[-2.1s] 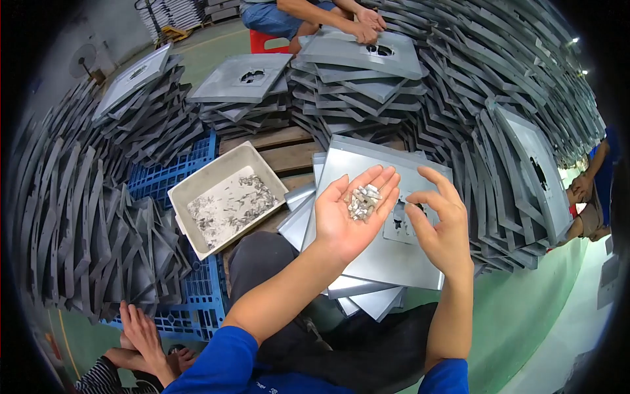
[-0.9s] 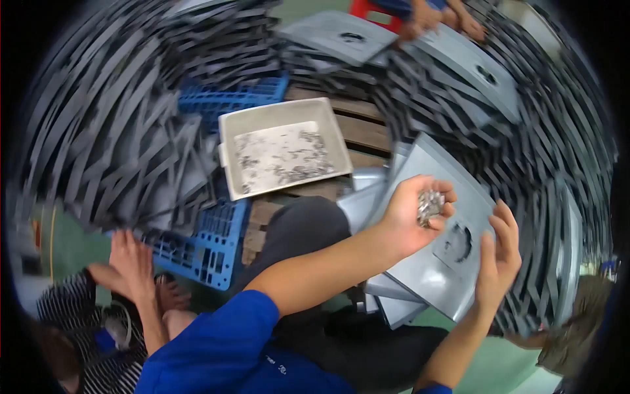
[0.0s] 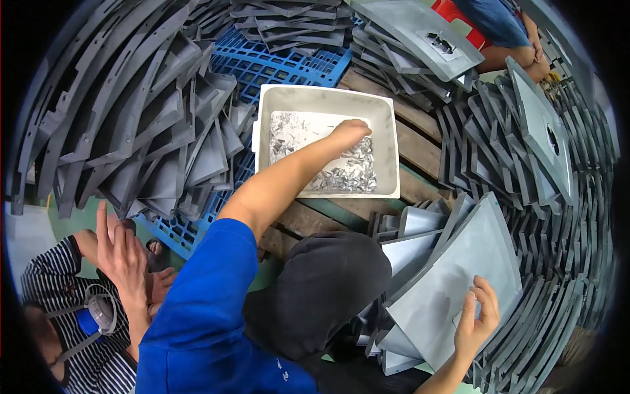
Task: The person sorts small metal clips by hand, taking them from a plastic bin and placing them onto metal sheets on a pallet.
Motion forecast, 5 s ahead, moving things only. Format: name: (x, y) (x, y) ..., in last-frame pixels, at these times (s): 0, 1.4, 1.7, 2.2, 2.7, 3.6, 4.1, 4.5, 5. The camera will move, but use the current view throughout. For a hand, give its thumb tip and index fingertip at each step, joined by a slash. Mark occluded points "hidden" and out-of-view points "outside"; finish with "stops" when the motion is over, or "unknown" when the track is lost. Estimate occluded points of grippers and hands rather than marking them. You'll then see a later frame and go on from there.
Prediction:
left hand: (367, 131)/(367, 134) (349, 169)/(347, 173) (367, 158)/(370, 162) (369, 148)/(374, 147) (366, 163)/(372, 162) (371, 191)/(370, 182) (371, 154)/(371, 160) (366, 150)/(370, 151) (364, 161)/(366, 163)
right hand: (470, 295)/(472, 291) (468, 298)/(469, 294) (464, 294)/(466, 291) (460, 294)/(462, 289) stops

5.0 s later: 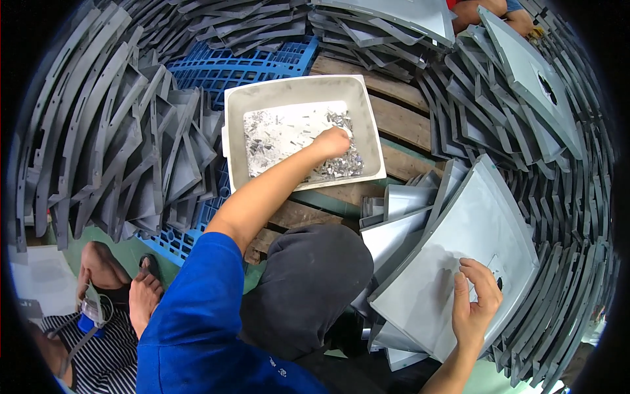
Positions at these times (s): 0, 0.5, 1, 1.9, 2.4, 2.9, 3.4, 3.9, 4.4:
handful of small metal clips: hidden hidden hidden (336, 141) (334, 144) (316, 137) (332, 137) (322, 133) (329, 123)
left hand: (347, 145)/(350, 147) (367, 165)/(358, 164) (361, 170)/(357, 166) (337, 122)/(349, 128) (331, 130)/(340, 132) (311, 122)/(324, 123) (323, 122)/(341, 115) (316, 120)/(328, 117) (326, 110)/(338, 110)

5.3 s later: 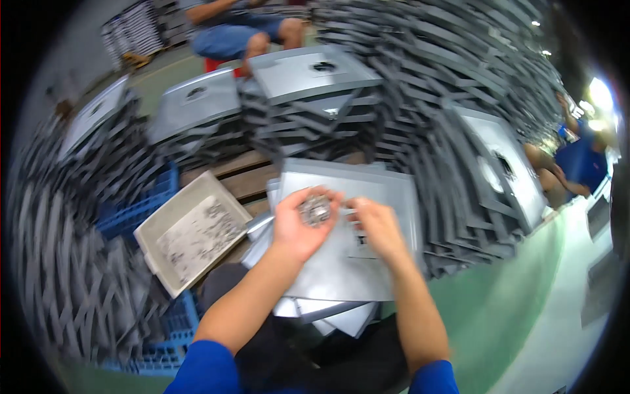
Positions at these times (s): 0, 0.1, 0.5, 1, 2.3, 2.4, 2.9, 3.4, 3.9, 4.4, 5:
handful of small metal clips: (315, 210) (314, 217) (311, 222) (326, 217) (331, 229) (330, 229) (332, 227) (337, 237) (338, 237) (291, 205) (308, 219)
left hand: (308, 190)/(319, 190) (307, 197)/(319, 196) (305, 202)/(321, 199) (321, 196)/(341, 191) (327, 207)/(351, 202) (325, 208)/(350, 203) (328, 207)/(346, 205) (343, 207)/(348, 222) (346, 207)/(350, 226) (281, 184)/(294, 180) (303, 198)/(314, 199)
right hand: (357, 201)/(347, 209) (348, 202)/(334, 214) (343, 199)/(324, 212) (365, 207)/(363, 196) (348, 227)/(347, 220) (347, 227)/(345, 221) (350, 224)/(351, 224) (353, 215)/(351, 213) (360, 212)/(356, 214) (381, 204)/(378, 206) (370, 211)/(371, 212)

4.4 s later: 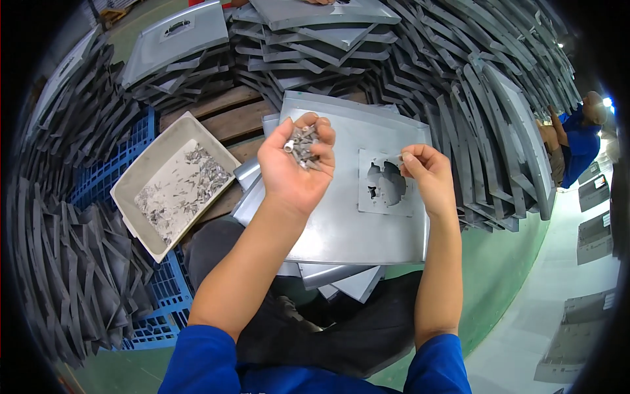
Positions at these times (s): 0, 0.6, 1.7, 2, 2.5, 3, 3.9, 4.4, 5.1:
handful of small metal clips: (302, 146) (322, 165) (340, 171) (345, 174) (348, 180) (360, 192) (353, 178) (335, 171) (332, 169)
left hand: (290, 119)/(309, 116) (317, 139)/(331, 141) (329, 146)/(354, 142) (332, 148)/(361, 144) (344, 152)/(375, 149) (368, 164)/(372, 181) (346, 156)/(373, 155) (324, 145)/(345, 144) (322, 143)/(342, 142)
right hand: (405, 154)/(401, 156) (388, 160)/(387, 160) (402, 151)/(400, 146) (372, 176)/(368, 164) (363, 184)/(361, 173) (385, 172)/(384, 169) (354, 193)/(356, 180) (409, 155)/(405, 156) (397, 167)/(397, 158)

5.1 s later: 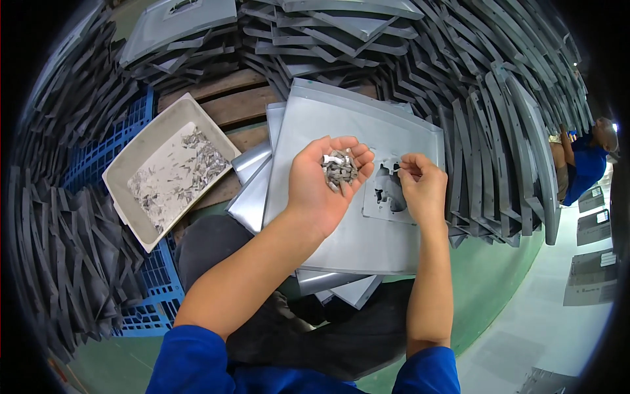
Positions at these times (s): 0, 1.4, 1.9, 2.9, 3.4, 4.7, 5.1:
handful of small metal clips: (339, 169) (349, 171) (353, 179) (349, 180) (335, 173) (341, 175) (343, 176)
left hand: (330, 139)/(351, 140) (334, 139)/(367, 138) (343, 149)/(374, 148) (356, 145)/(361, 163) (339, 137)/(345, 149) (346, 140)/(351, 150) (347, 144)/(353, 153)
right hand: (405, 170)/(406, 161) (373, 189)/(374, 180) (362, 188)/(363, 184) (432, 155)/(427, 157) (422, 176)/(422, 172) (423, 177)/(423, 171) (416, 174)/(419, 172)

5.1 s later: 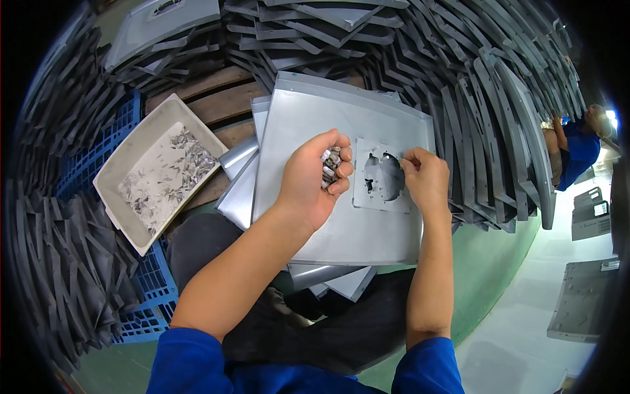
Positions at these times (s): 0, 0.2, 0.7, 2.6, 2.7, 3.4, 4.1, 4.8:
handful of small metal clips: (331, 166) (331, 167) (341, 164) (346, 184) (347, 185) (352, 185) (355, 184) (316, 164)
left hand: (333, 133)/(341, 143) (332, 131)/(343, 142) (325, 131)/(359, 129) (339, 143)/(378, 145) (339, 144)/(378, 145) (356, 148)/(366, 168) (369, 160)/(374, 173) (330, 132)/(332, 151)
right hand: (407, 162)/(410, 161) (426, 152)/(424, 152) (380, 174)/(379, 167) (358, 181)/(355, 172) (358, 180)/(355, 172) (398, 147)/(393, 149) (380, 169)/(385, 155) (399, 154)/(396, 151)

